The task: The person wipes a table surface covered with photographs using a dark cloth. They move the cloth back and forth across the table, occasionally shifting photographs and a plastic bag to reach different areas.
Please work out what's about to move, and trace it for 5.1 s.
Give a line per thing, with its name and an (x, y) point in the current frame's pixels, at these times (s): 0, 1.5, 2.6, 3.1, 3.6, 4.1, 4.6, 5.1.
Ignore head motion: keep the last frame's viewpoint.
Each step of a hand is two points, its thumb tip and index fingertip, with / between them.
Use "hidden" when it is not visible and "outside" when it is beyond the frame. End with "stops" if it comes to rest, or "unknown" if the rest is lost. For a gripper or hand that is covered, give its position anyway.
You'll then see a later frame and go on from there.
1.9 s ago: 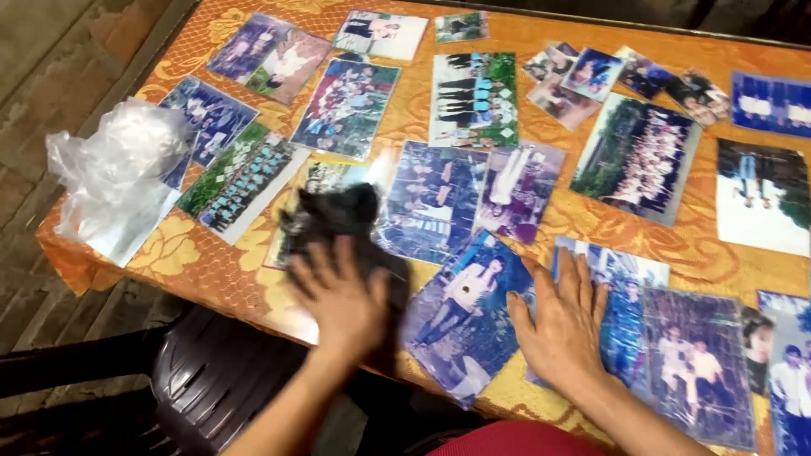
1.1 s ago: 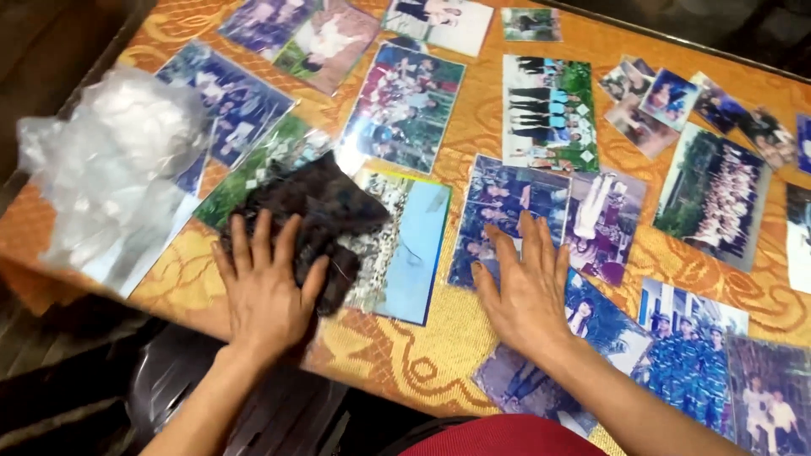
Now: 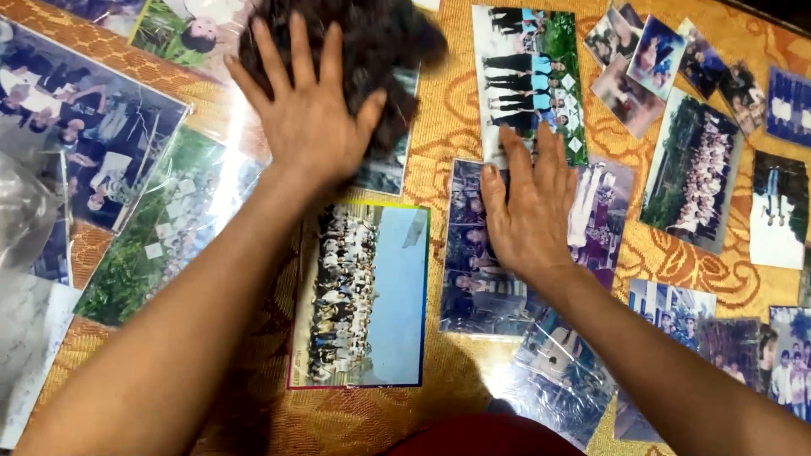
dark patterned cloth: (340, 63) (451, 250) (760, 320) (691, 318) (687, 347) outside (690, 364) (643, 384)
left hand: (385, 88)/(332, 23) (465, 201)/(408, 120) (547, 354)/(493, 221) (550, 350)/(499, 216) (557, 348)/(507, 217) (541, 342)/(487, 214) (563, 345)/(510, 215) (651, 428)/(667, 353)
right hand: (491, 168)/(504, 128) (418, 315)/(436, 230) (754, 311)/(795, 307) (684, 336)/(686, 313) (651, 365)/(655, 341) outside (646, 382)/(679, 340) (716, 329)/(724, 301)

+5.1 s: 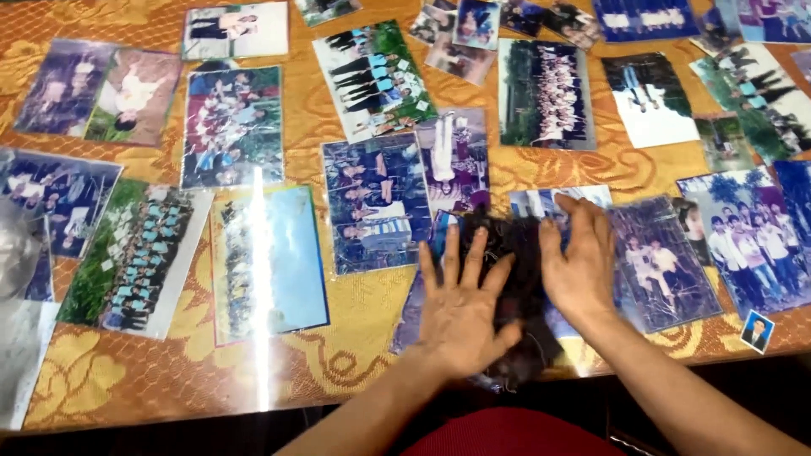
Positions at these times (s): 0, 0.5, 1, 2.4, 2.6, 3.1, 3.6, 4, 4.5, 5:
dark patterned cloth: (501, 291) (149, 315) (390, 296) (536, 221) (517, 200) (176, 276) (182, 360) (239, 319) (214, 314) (214, 314)
clear plastic bag with white contents: (15, 251) (15, 251) (15, 251) (15, 251) (15, 251) (15, 251) (15, 251) (15, 251) outside (402, 111)
left hand: (520, 331)/(513, 258) (185, 319)/(126, 298) (426, 321)/(402, 262) (560, 273)/(550, 196) (526, 249)/(533, 185) (227, 269)/(160, 258) (241, 352)/(182, 325) (289, 305)/(224, 280) (44, 247)/outside (324, 216)/(278, 164)
right hand: (550, 224)/(559, 200) (450, 269)/(461, 219) (442, 271)/(450, 222) (578, 211)/(594, 191) (569, 211)/(585, 190) (443, 243)/(439, 215) (385, 307)/(370, 275) (361, 319)/(355, 275) (340, 325)/(344, 268) (340, 288)/(334, 257)

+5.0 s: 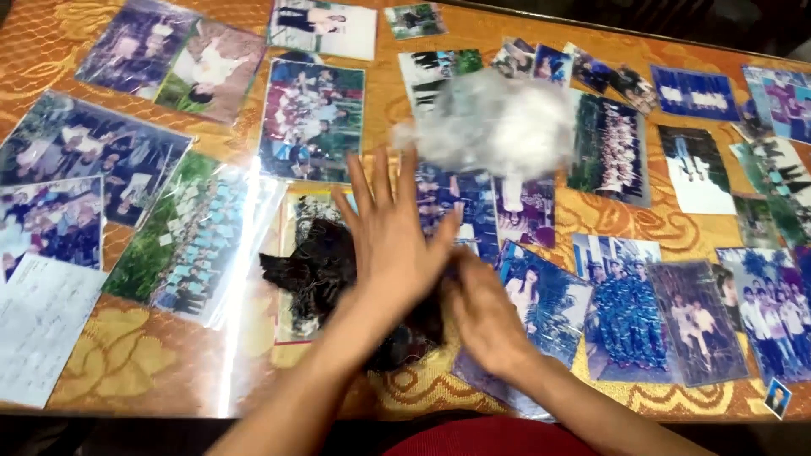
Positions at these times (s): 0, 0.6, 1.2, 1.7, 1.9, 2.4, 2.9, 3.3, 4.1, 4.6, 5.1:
dark patterned cloth: (340, 281) (166, 201) (284, 169) (34, 240) (175, 282) (220, 357) (449, 352) (206, 361) outside outside (92, 172)
clear plastic bag with white contents: (494, 124) (540, 119) stops
left hand: (456, 211)/(409, 152) (277, 215)/(232, 168) (373, 219)/(366, 175) (143, 215)/(89, 192) (283, 269)/(236, 236) (305, 324)/(255, 290) (474, 354)/(464, 307) (294, 336)/(253, 298) (28, 185)/outside (146, 144)/(121, 106) (256, 213)/(246, 165)
right hand: (448, 284)/(435, 252) (336, 246)/(318, 212) (347, 191)/(337, 161) (339, 252)/(320, 238) (347, 263)/(326, 246) (436, 316)/(415, 291) (482, 339)/(474, 285) (364, 326)/(343, 283) (145, 294)/(124, 239) (150, 296)/(134, 244) (226, 190)/(224, 185)

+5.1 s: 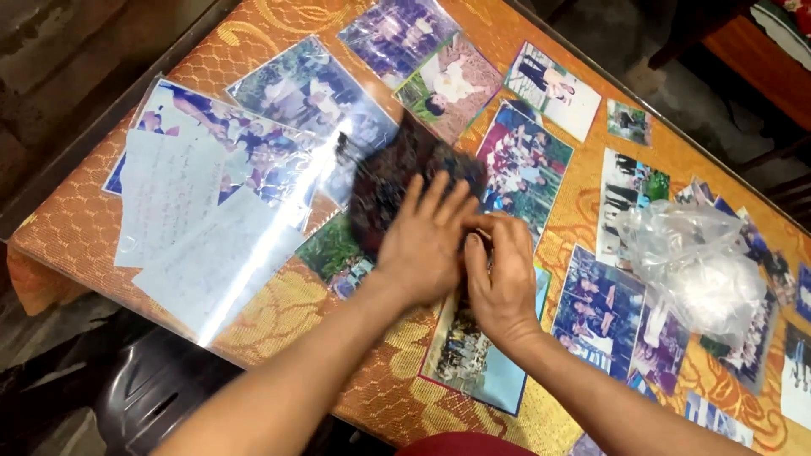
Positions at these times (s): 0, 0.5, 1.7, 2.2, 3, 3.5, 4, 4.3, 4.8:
dark patterned cloth: (408, 184) (467, 245) (491, 313) (744, 433) outside outside (650, 429) outside (537, 381)
left hand: (467, 257)/(473, 205) (392, 199)/(390, 163) (398, 215)/(344, 161) (610, 412)/(601, 343) (712, 446)/(643, 357) (697, 440)/(641, 361) outside/(665, 390) outside (526, 408)/(550, 352)
right hand: (474, 237)/(466, 227) (433, 270)/(454, 227) (456, 370)/(465, 303) (707, 439)/(731, 409) outside outside/(745, 453) (726, 435)/(729, 412) outside/(742, 441) (636, 396)/(646, 367)

